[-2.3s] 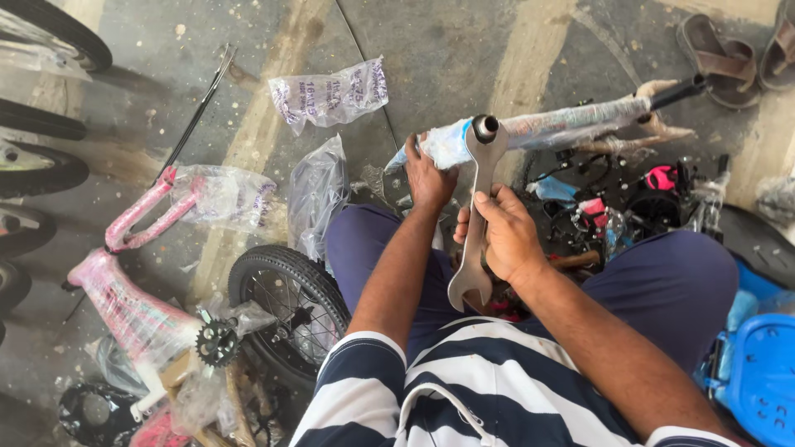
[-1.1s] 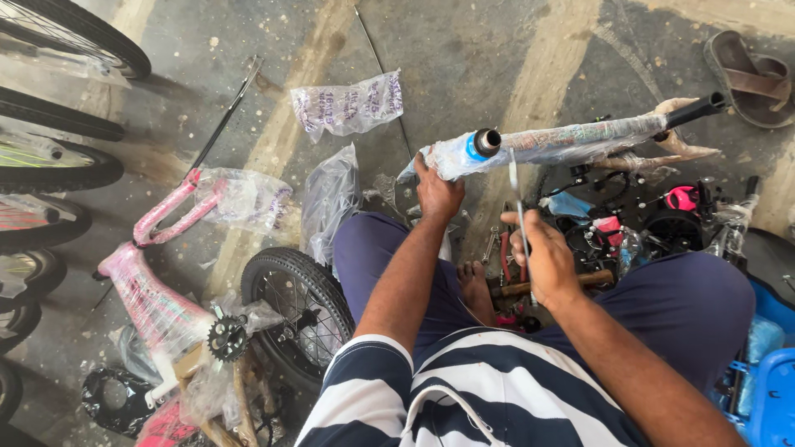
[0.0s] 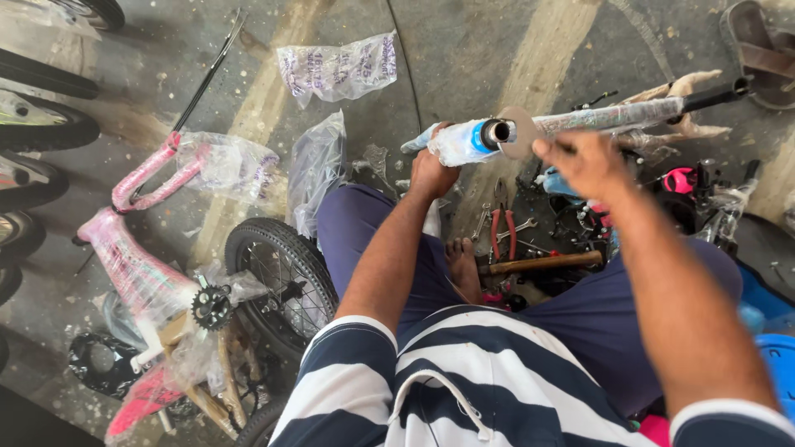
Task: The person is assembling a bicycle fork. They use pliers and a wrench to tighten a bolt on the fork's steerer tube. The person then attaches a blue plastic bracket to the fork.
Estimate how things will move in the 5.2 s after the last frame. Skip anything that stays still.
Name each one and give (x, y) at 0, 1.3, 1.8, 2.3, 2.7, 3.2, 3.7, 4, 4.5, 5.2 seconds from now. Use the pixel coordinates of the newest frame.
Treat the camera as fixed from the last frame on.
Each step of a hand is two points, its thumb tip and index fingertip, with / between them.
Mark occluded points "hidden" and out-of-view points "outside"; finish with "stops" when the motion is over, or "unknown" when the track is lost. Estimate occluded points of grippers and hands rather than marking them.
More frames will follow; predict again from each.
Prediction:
large silver open-ended wrench: (559, 149) (533, 235) stops
plastic-wrapped blue bicycle frame with fork: (578, 120) (572, 121) (586, 110) (581, 107) (582, 108) (589, 107) (577, 115) (579, 115) (594, 112) (599, 127)
black headset nut: (496, 133) (496, 125) (503, 120) (502, 115) (500, 114) hidden hidden hidden (506, 124) (499, 117)
left hand: (458, 156)/(451, 126) (468, 149)/(441, 117) (470, 152)/(441, 123) (469, 153)/(441, 122) (468, 154)/(440, 121) (467, 157)/(441, 121) (469, 158)/(441, 125) (469, 158)/(442, 127) (475, 160)/(434, 119) (516, 143)/(507, 106)
right hand: (537, 150)/(552, 153) (518, 238)/(522, 224) (484, 137)/(506, 89) (492, 119)/(525, 90) (489, 128)/(511, 94) (513, 126)/(500, 100) (507, 123)/(513, 115) (510, 118)/(523, 110) (490, 141)/(495, 111) (491, 125)/(512, 118)

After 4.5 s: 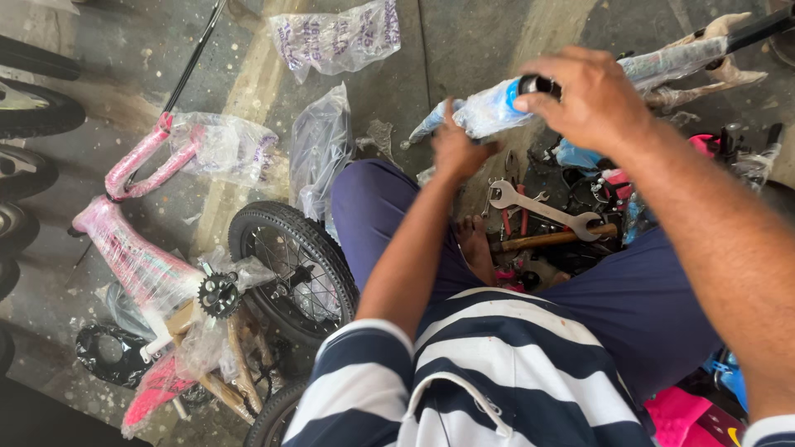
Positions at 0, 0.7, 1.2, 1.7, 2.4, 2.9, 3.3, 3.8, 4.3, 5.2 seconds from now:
large silver open-ended wrench: (545, 211) (545, 211) (545, 211) (543, 206) (582, 183) (598, 151) outside (562, 178) (518, 220) (518, 220)
plastic-wrapped blue bicycle frame with fork: (627, 72) (634, 89) (639, 67) (620, 64) (619, 66) (617, 67) (601, 70) (600, 70) (602, 76) (648, 60)
left hand: (490, 131)/(446, 87) (539, 110)/(530, 69) (543, 104)/(532, 57) (560, 85)/(541, 60) (552, 86)/(541, 64) (544, 94)/(539, 64) (551, 103)/(537, 69) (536, 101)/(539, 67) (555, 91)/(529, 55) (542, 89)/(507, 26)
right hand: (515, 108)/(520, 73) (514, 90)/(537, 82) (520, 88)/(529, 71) (532, 208)/(532, 199) (556, 170)/(547, 172) (563, 152)/(555, 150) (594, 12)/(589, 8) (543, 188)/(555, 184) (532, 179)/(538, 170) (530, 83)/(525, 56)

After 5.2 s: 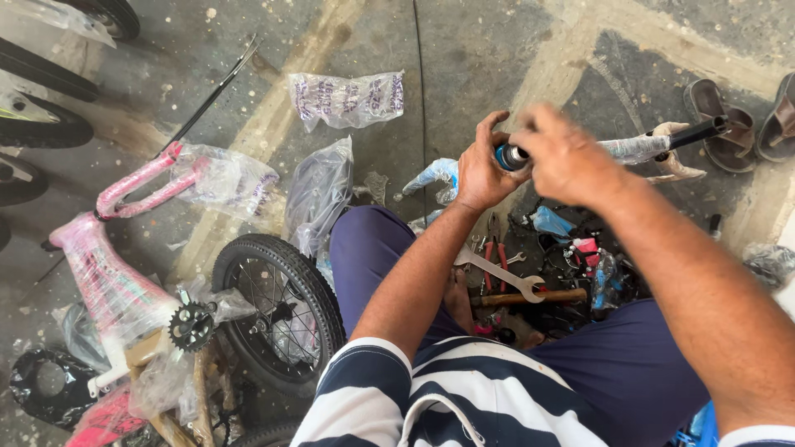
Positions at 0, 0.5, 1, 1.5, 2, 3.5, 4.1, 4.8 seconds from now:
left hand: (526, 164)/(500, 111) (524, 159)/(500, 109) (525, 160)/(497, 108) (523, 162)/(496, 110) (523, 159)/(497, 107) (523, 160)/(496, 109) (527, 163)/(499, 109) (530, 154)/(518, 131)
right hand: (518, 158)/(514, 135) (515, 161)/(519, 140) (518, 159)/(503, 148) (511, 168)/(501, 147) (515, 155)/(504, 140) (506, 160)/(515, 128) (518, 156)/(514, 136) (499, 187)/(516, 133)

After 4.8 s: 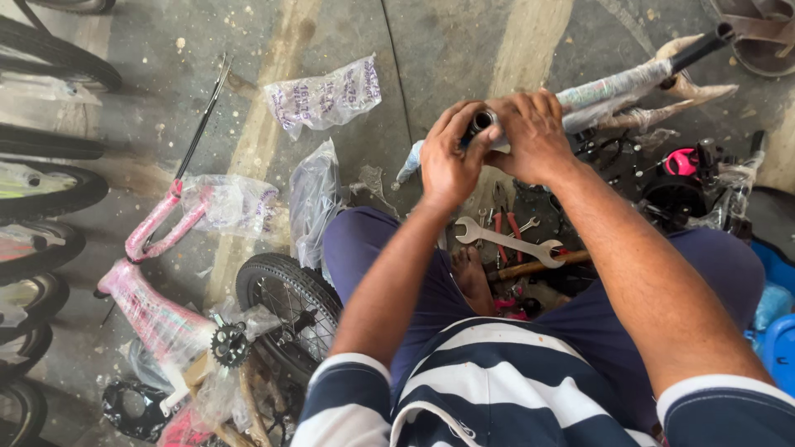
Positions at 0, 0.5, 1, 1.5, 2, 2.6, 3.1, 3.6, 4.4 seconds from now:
large silver open-ended wrench: (509, 242) (509, 242) (509, 242) (510, 243) (540, 254) (563, 209) (582, 141) (517, 79) (372, 149)
plastic-wrapped blue bicycle frame with fork: (578, 99) (578, 110) (557, 141) (566, 127) (585, 115) (583, 120) (582, 113) (548, 132) (547, 114)
black headset nut: (481, 123) (478, 132) (459, 128) (494, 143) (497, 140) (509, 144) (509, 142) (495, 149) (476, 147)
left hand: (497, 129)/(481, 106) (490, 137)/(480, 111) (489, 118)/(464, 119) (531, 140)/(505, 131) (529, 143)/(512, 132) (522, 152)/(509, 134) (521, 157)/(506, 132) (508, 163)/(497, 140) (502, 164)/(490, 131)

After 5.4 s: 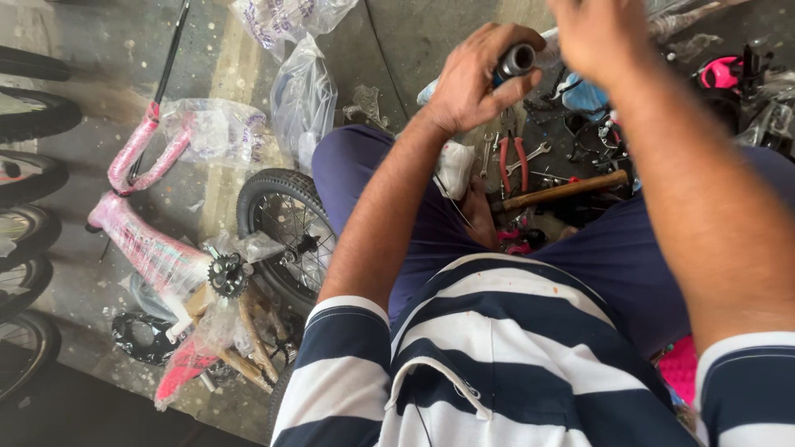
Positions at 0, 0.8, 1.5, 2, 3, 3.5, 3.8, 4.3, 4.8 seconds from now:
large silver open-ended wrench: (555, 37) outside outside (576, 107) (571, 117) stops
plastic-wrapped blue bicycle frame with fork: (658, 17) outside outside outside outside (532, 64) (528, 62) outside outside
black headset nut: (517, 61) (511, 23) (530, 21) (559, 33) hidden hidden hidden (573, 28) (569, 33)
left hand: (534, 76)/(530, 42) (563, 41)/(542, 8) (511, 82)/(459, 12) (511, 81)/(479, 37) (526, 85)/(482, 50) (523, 87)/(478, 54) (521, 85)/(477, 51) (514, 84)/(473, 53) (518, 91)/(475, 60)
right hand: (552, 2)/outside outside outside (565, 109)/(565, 99) (563, 31)/(585, 1) (562, 27)/(579, 11) (567, 41)/(573, 27) (546, 49)/(599, 28) (536, 59)/(572, 16)

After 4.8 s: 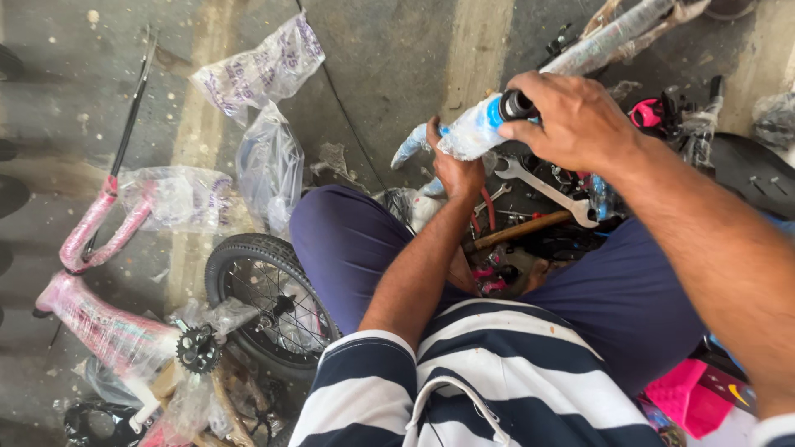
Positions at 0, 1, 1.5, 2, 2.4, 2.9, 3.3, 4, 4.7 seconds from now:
large silver open-ended wrench: (547, 190) (547, 190) (547, 190) (547, 190) (547, 190) (561, 189) (577, 194) (620, 168) (624, 85)
plastic-wrapped blue bicycle frame with fork: (578, 57) (562, 56) (560, 81) (512, 93) (557, 102) (594, 61) (593, 51) (592, 49) (591, 40)
black headset nut: (517, 104) (500, 90) (505, 91) (520, 101) (531, 108) (524, 109) (531, 108) stops
left hand: (476, 145)/(434, 119) (465, 138)/(425, 115) (527, 115)/(498, 75) unknown
right hand: (490, 128)/(517, 90) (473, 95)/(504, 86) (503, 136)/(513, 99) (459, 182)/(470, 171) (469, 192)/(481, 168) (530, 197)/(535, 181) (547, 196)/(545, 183) (590, 171)/(598, 150) (597, 113)/(607, 106)

